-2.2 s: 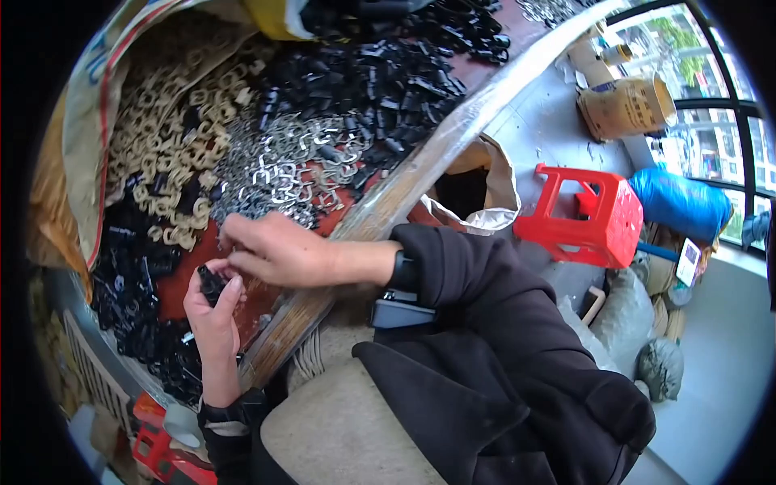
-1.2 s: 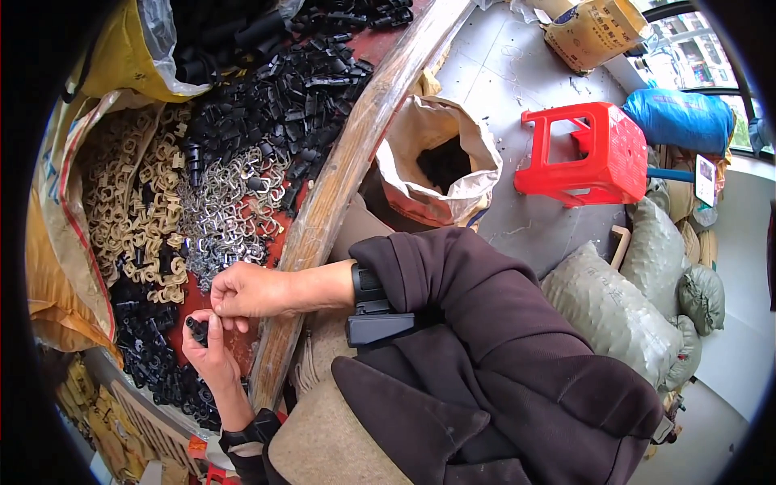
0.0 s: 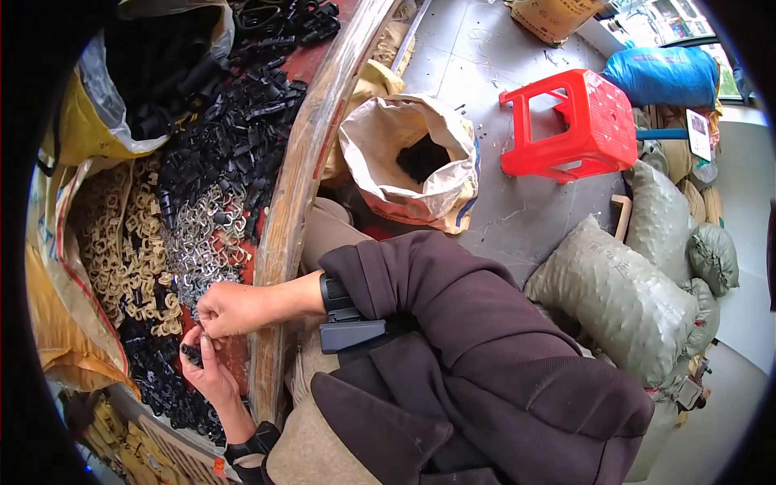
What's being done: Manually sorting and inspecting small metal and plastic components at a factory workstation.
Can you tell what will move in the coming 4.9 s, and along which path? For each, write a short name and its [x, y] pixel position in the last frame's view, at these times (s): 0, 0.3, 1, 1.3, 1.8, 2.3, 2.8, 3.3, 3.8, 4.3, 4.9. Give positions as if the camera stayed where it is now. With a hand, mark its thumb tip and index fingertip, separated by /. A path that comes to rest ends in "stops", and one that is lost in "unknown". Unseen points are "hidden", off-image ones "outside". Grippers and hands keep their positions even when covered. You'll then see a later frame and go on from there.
black plastic stem piece: [192, 354] [194, 354] [202, 349] [206, 358] [209, 332] [202, 337] [208, 337] [209, 305] [216, 333] [215, 325] [217, 303]
left hand: [203, 340]/[199, 333] [205, 337]/[201, 334] [210, 337]/[213, 337] [213, 345]/[211, 343] [213, 325]/[216, 321] [206, 328]/[213, 326] [217, 334]/[219, 330] [205, 300]/[214, 293] [194, 323]/[209, 318] [194, 320]/[213, 315] [208, 301]/[221, 295]
right hand: [208, 332]/[218, 331] [210, 331]/[218, 334] [212, 334]/[219, 334] [211, 334]/[223, 340] [217, 313]/[221, 316] [216, 314]/[218, 309] [221, 321]/[229, 324] [225, 290]/[230, 287] [228, 296]/[230, 295] [229, 318]/[226, 313] [227, 305]/[221, 306]

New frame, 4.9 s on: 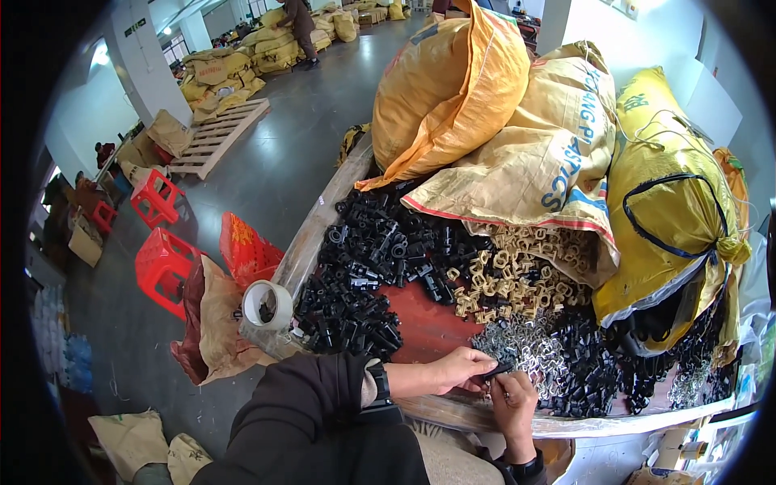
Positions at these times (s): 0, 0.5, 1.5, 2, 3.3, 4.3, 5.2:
black plastic stem piece: [495, 370] [496, 378] [495, 386] [492, 389] [490, 391] [487, 373] [475, 371]
left hand: [494, 359]/[497, 371] [489, 380]/[495, 382] [487, 393]/[495, 390] [485, 393]/[491, 392] [485, 389]/[489, 392] [474, 371]/[482, 373] [470, 368]/[476, 368]
right hand: [496, 383]/[499, 380] [493, 393]/[496, 390] [491, 400]/[494, 397] [490, 400]/[491, 398] [493, 399]/[493, 397] [506, 388]/[512, 381] [550, 364]/[547, 370]

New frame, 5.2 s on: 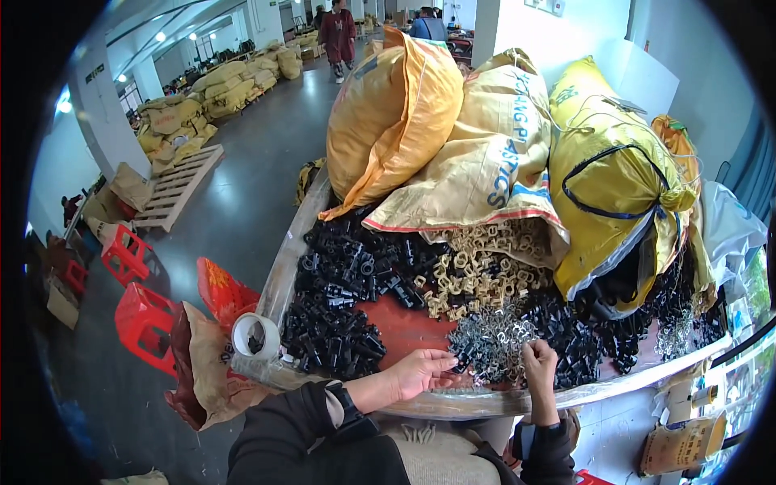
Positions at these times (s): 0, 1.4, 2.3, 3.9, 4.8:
black plastic stem piece: [458, 364] [471, 356] [476, 359] [473, 372] [416, 344]
small metal clip: [529, 343] [500, 361] [490, 367] [474, 378] hidden
left hand: [453, 362]/[459, 361] [460, 357]/[470, 352] [460, 363]/[471, 358] [464, 374]/[470, 373] [405, 353]/[413, 347]
right hand: [528, 345]/[527, 352] [496, 365]/[496, 370] [490, 370]/[489, 373] [479, 379]/[483, 379] [441, 322]/[440, 313]

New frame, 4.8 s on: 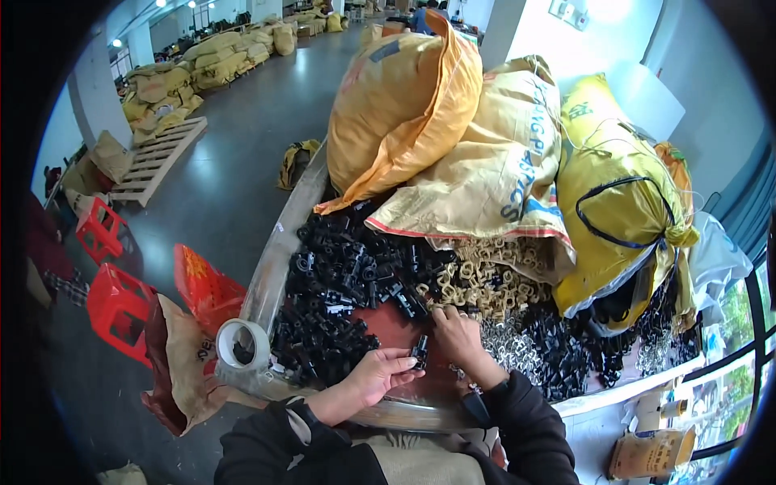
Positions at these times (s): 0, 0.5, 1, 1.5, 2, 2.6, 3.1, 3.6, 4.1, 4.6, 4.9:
black plastic stem piece: [420, 352] [451, 362] [466, 368] [455, 370] [459, 378] [460, 364] [451, 370] [462, 365] [472, 369] [465, 380] [466, 378]
beige plastic ring clip: hidden [463, 359] [470, 368] [452, 375] [454, 385] [457, 368] [448, 375] [460, 370] [470, 374] hidden hidden
small black plastic button: hidden hidden hidden hidden hidden hidden hidden [532, 358] [514, 370] [475, 380] [474, 376]
left hand: [409, 361]/[416, 355] [440, 367]/[447, 360] [456, 366]/[463, 363] [443, 373]/[450, 371] [449, 381]/[455, 381] [454, 364]/[457, 365] [444, 372]/[448, 373] [456, 366]/[458, 368] [466, 371]/[469, 368] [463, 381]/[466, 375] [467, 376]/[470, 375]
right hand: [440, 326]/[440, 318] [466, 362]/[465, 362] [478, 366]/[475, 370] [459, 367]/[468, 361] [459, 380]/[456, 376] [538, 363]/[545, 359] [536, 363]/[545, 360] [533, 361]/[538, 352] [523, 368]/[521, 365] [477, 381]/[478, 379] [477, 375]/[480, 379]

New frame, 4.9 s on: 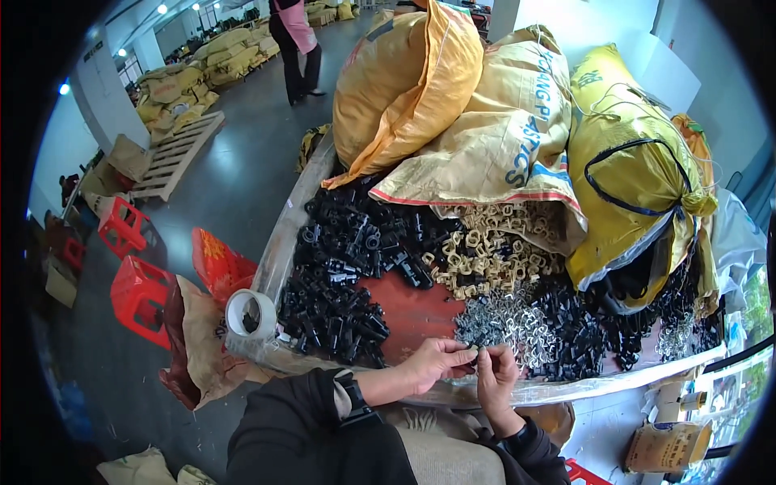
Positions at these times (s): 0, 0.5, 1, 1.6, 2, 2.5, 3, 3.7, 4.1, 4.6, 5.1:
black plastic stem piece: [470, 355] [475, 361] [462, 339] [477, 333] [476, 361] [472, 360] [476, 356] hidden hidden hidden hidden
beige plastic ring clip: hidden hidden [459, 344] [470, 335] [469, 359] [472, 359] hidden hidden hidden hidden hidden
black plastic sleeve housing: hidden hidden hidden [608, 313] [499, 367] [492, 370] [493, 368] [561, 402] hidden hidden hidden
black plastic stem piece: [412, 272] [412, 272] [412, 272] [412, 272] [412, 272] [412, 272] [412, 272] [412, 272] [422, 278] [419, 287] [419, 337]
left hand: [470, 352]/[475, 352] [474, 359]/[480, 361] [457, 343]/[462, 343] [469, 331]/[474, 326] [469, 357]/[477, 353] [472, 363]/[479, 352] [477, 359]/[479, 342] [456, 364]/[450, 334] [428, 292]/[428, 263] [417, 300]/[427, 280] [432, 329]/[431, 319]
right hand: [481, 352]/[485, 357] [506, 353]/[507, 360] [575, 344]/[578, 343] [600, 315]/[615, 312] [491, 376]/[505, 351] [478, 380]/[494, 355] [480, 384]/[495, 347] [551, 400]/[558, 390] [569, 418]/[578, 415] [492, 361]/[489, 353] [480, 337]/[477, 334]

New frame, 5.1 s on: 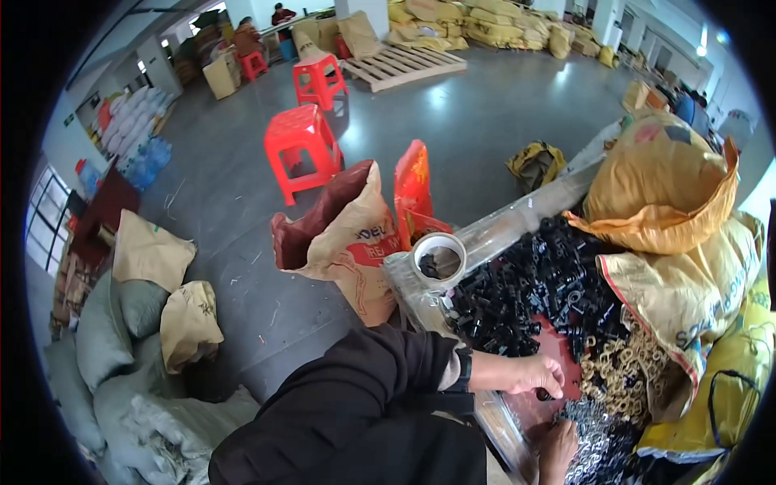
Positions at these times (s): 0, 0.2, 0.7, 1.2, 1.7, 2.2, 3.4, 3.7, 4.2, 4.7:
black plastic stem piece: [544, 393] [549, 395] [558, 403] [565, 411] [558, 423] [557, 429] [562, 431] [559, 435] [549, 442] [555, 441]
left hand: [560, 396]/[563, 387] [560, 399]/[566, 390] [539, 402]/[551, 398] [553, 425]/[561, 411] [553, 437]/[561, 426] [558, 440]/[559, 433] [560, 423]/[562, 427] [557, 426]/[556, 430] [543, 444]/[547, 443] [551, 434]/[549, 439]
right hand: [563, 425]/[564, 422] [556, 428]/[560, 425] [563, 429]/[564, 425] [569, 424]/[568, 420] [560, 437]/[571, 428] [559, 439]/[566, 430] [555, 444]/[564, 439] [548, 444]/[557, 439] [534, 454]/[544, 450] [539, 454]/[551, 446]

